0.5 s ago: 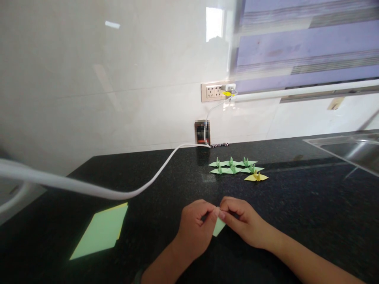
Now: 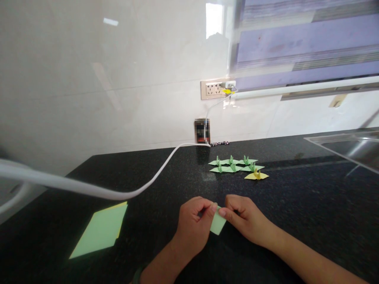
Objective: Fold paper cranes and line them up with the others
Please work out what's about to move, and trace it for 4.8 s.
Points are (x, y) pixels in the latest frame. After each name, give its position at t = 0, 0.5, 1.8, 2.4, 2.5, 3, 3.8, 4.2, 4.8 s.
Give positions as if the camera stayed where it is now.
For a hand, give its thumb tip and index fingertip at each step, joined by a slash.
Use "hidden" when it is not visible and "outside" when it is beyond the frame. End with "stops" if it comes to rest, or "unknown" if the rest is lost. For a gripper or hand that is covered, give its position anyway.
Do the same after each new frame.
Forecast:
light green folded origami paper: (217, 222) (204, 203) (225, 218) (210, 200) (210, 199) (221, 208) (229, 217) (231, 218) (216, 222)
left hand: (215, 206)/(216, 217) (201, 193)/(202, 199) (220, 210)/(221, 216) (205, 196)/(206, 199) (205, 195)/(206, 199) (215, 201)/(216, 206) (222, 207)/(225, 210) (225, 213)/(225, 202) (211, 209)/(214, 212)
right hand: (220, 210)/(233, 220) (227, 199)/(228, 209) (224, 205)/(227, 214) (229, 202)/(231, 209) (229, 197)/(229, 204) (227, 200)/(225, 202) (229, 203)/(232, 213) (230, 204)/(232, 213) (225, 235)/(216, 203)

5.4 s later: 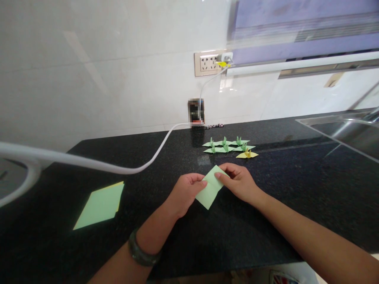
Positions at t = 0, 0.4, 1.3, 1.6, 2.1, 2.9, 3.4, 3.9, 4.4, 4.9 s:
light green folded origami paper: (211, 187) (207, 191) (201, 189) (201, 189) (202, 190) stops
left hand: (208, 182)/(212, 182) (207, 181)/(212, 181) (203, 177)/(208, 177) (203, 176)/(208, 178) (205, 177)/(206, 180) (205, 177)/(207, 180) (206, 178)/(207, 180) (207, 180)/(207, 183) (208, 179)/(207, 184) (201, 171)/(206, 181)
right hand: (217, 175)/(215, 175) (220, 181)/(209, 176) (219, 194)/(205, 182) (219, 192)/(205, 182) (214, 183)/(209, 175) (211, 186)/(215, 191) stops

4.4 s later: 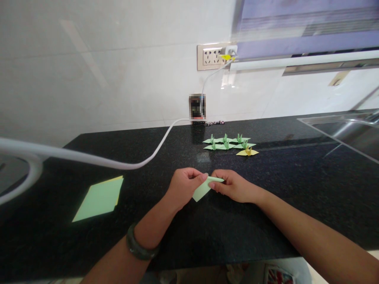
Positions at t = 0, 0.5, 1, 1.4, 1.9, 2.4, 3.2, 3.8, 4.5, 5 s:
light green folded origami paper: (204, 187) (204, 185) (204, 188) (206, 191) (203, 180) (213, 167) (210, 179) (205, 182) stops
left hand: (208, 175)/(206, 180) (201, 167)/(206, 178) (207, 177)/(205, 182) (209, 179)/(207, 184) (202, 170)/(200, 175) (200, 165)/(203, 173) (208, 175)/(212, 176) (204, 172)/(209, 173) stops
right hand: (211, 185)/(215, 189) (212, 184)/(215, 187) (211, 184)/(211, 186) (215, 182)/(212, 186) (217, 174)/(214, 173) (220, 171)/(212, 167) (217, 170)/(212, 168) (219, 184)/(206, 177) (220, 181)/(209, 175) (218, 183)/(207, 177)

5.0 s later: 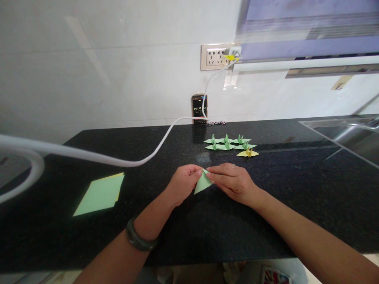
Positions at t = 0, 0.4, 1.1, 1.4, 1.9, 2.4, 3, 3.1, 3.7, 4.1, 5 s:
right hand: (217, 183)/(207, 176) (216, 184)/(205, 177) (214, 185)/(204, 175) (215, 184)/(204, 175) (216, 183)/(205, 176) (216, 183)/(205, 177) (215, 184)/(204, 179) (214, 184)/(203, 180) (210, 179)/(211, 184) (210, 180)/(214, 186) (210, 180)/(214, 186)

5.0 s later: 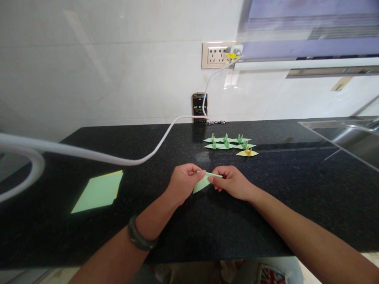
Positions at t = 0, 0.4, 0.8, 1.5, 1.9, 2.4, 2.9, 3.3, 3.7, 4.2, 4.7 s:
light green folded origami paper: (204, 181) (205, 179) (207, 186) (210, 180) (216, 175) (213, 171) (214, 168) (206, 162) (218, 175) stops
left hand: (208, 173)/(205, 175) (204, 168)/(203, 172) (210, 177)/(209, 181) (208, 171)/(208, 172) (209, 176)/(208, 183) (206, 173)/(205, 179) (210, 174)/(208, 181) (200, 165)/(199, 171) (211, 177)/(209, 183) stops
right hand: (210, 179)/(214, 185) (211, 177)/(216, 183) (211, 179)/(211, 184) (211, 178)/(212, 180) (212, 174)/(211, 176) (212, 173)/(212, 181) (209, 181)/(208, 184) (214, 176)/(218, 181) (214, 177)/(213, 174) (231, 154)/(227, 157) (226, 157)/(224, 163)

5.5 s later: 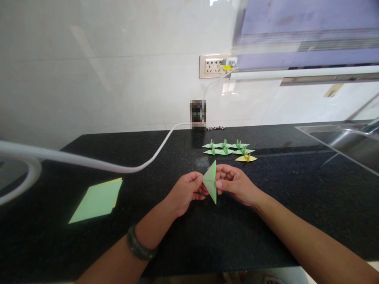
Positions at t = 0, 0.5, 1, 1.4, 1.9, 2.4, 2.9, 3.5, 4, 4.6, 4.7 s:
light green folded origami paper: (211, 181) (211, 182) (211, 183) (211, 182) (222, 185) (221, 187) (218, 185) (214, 177) (213, 180) (212, 183) (212, 183)
left hand: (204, 176)/(205, 184) (204, 176)/(206, 185) (204, 176)/(206, 185) (204, 176)/(206, 185) (211, 184)/(210, 188) (210, 181)/(213, 195) (210, 181)/(209, 192) (209, 180)/(210, 185) (212, 184)/(211, 188) (210, 183)/(209, 183) (211, 184)/(208, 186)
right hand: (216, 185)/(211, 174) (215, 183)/(209, 172) (216, 185)/(208, 171) (216, 184)/(207, 171) (211, 189)/(214, 182) (216, 188)/(214, 188) (215, 184)/(211, 172) (213, 180)/(214, 176) (214, 180)/(215, 176) (213, 180)/(218, 185) (213, 181)/(217, 186)

